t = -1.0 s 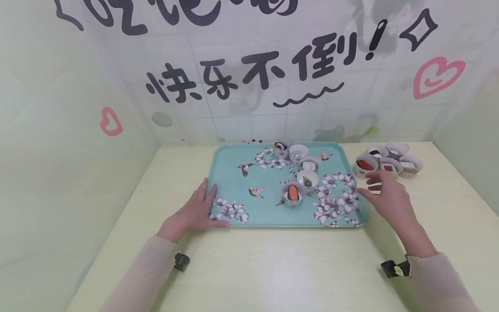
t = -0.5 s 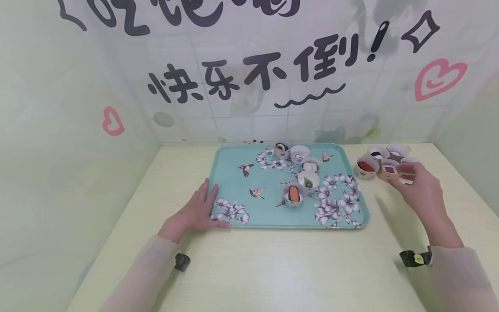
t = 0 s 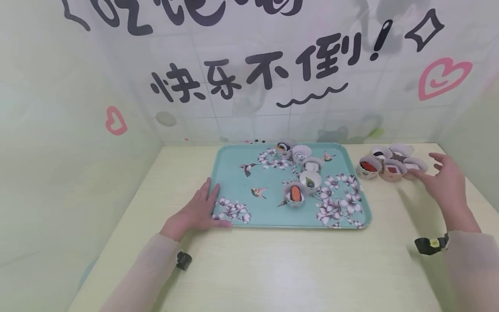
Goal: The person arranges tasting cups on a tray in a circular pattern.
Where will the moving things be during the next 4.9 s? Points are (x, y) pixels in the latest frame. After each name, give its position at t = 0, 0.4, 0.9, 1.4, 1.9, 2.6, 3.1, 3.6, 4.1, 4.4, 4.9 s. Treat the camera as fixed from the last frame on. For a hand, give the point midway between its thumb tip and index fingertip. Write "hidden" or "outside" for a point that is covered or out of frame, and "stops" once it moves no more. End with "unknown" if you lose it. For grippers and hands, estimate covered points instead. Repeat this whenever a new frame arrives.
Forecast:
tasting cup with white square food: (414, 168) (414, 168) (414, 168) (415, 168) (421, 172) (426, 176) (425, 175) (421, 174) (420, 174) (413, 170) (393, 168)
right hand: (414, 159) (419, 161) (413, 167) (410, 166) (415, 168) (423, 174) (421, 174) (417, 174) (414, 174) (401, 171) (385, 167)

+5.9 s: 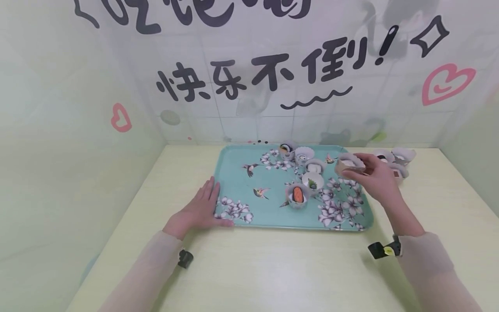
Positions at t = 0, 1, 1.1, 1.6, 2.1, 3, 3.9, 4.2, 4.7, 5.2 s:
tasting cup with white square food: (350, 165) (303, 167) (298, 168) (282, 175) (278, 185) (276, 192) stops
right hand: (341, 163) (294, 166) (289, 167) (273, 173) (269, 183) (270, 191) (296, 182) (310, 180) (334, 174) (363, 162)

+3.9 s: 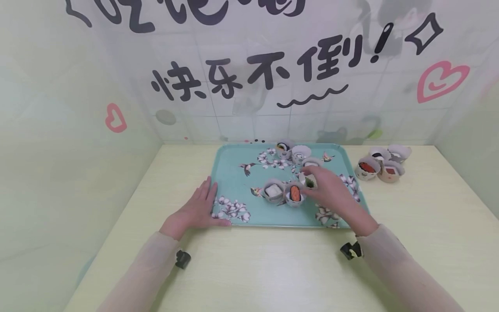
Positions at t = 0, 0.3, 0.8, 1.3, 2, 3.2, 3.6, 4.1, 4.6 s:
right hand: (293, 180) (307, 179) (330, 173) (360, 160) (388, 155) (386, 168) (387, 170) (390, 170) (387, 167)

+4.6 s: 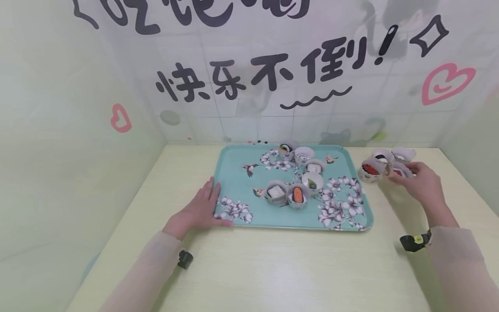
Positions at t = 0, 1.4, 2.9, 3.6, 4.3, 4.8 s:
tasting cup with red square sushi: (398, 172) (351, 159) (283, 164) (263, 175) (262, 179) (264, 180)
right hand: (391, 169) (340, 157) (274, 162) (255, 174) (257, 173) (267, 166)

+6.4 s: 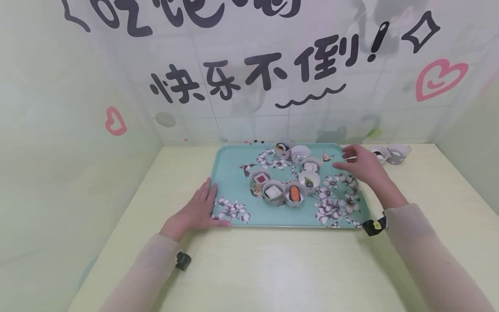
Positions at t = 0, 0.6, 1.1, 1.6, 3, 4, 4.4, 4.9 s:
tasting cup with red roe sushi: (364, 167) (364, 167) (364, 167) (366, 166) (367, 165) (354, 152) (335, 149) (309, 148)
right hand: (331, 157) (360, 154) (365, 160) (360, 163) (362, 164) (346, 151) (327, 147) (301, 147)

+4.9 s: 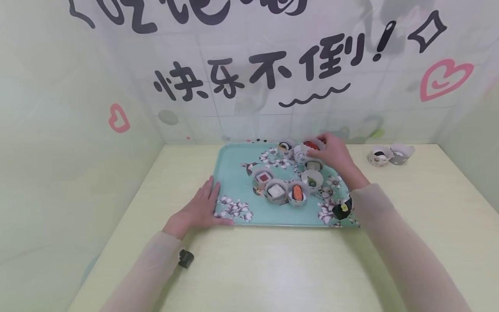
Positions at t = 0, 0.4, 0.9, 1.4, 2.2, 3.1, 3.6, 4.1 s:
tasting cup with red roe sushi: (313, 147) (289, 150) (271, 154) (264, 162) stops
right hand: (304, 146) (283, 149) (265, 152) (258, 160) (262, 155) (286, 147) (307, 146) (334, 147)

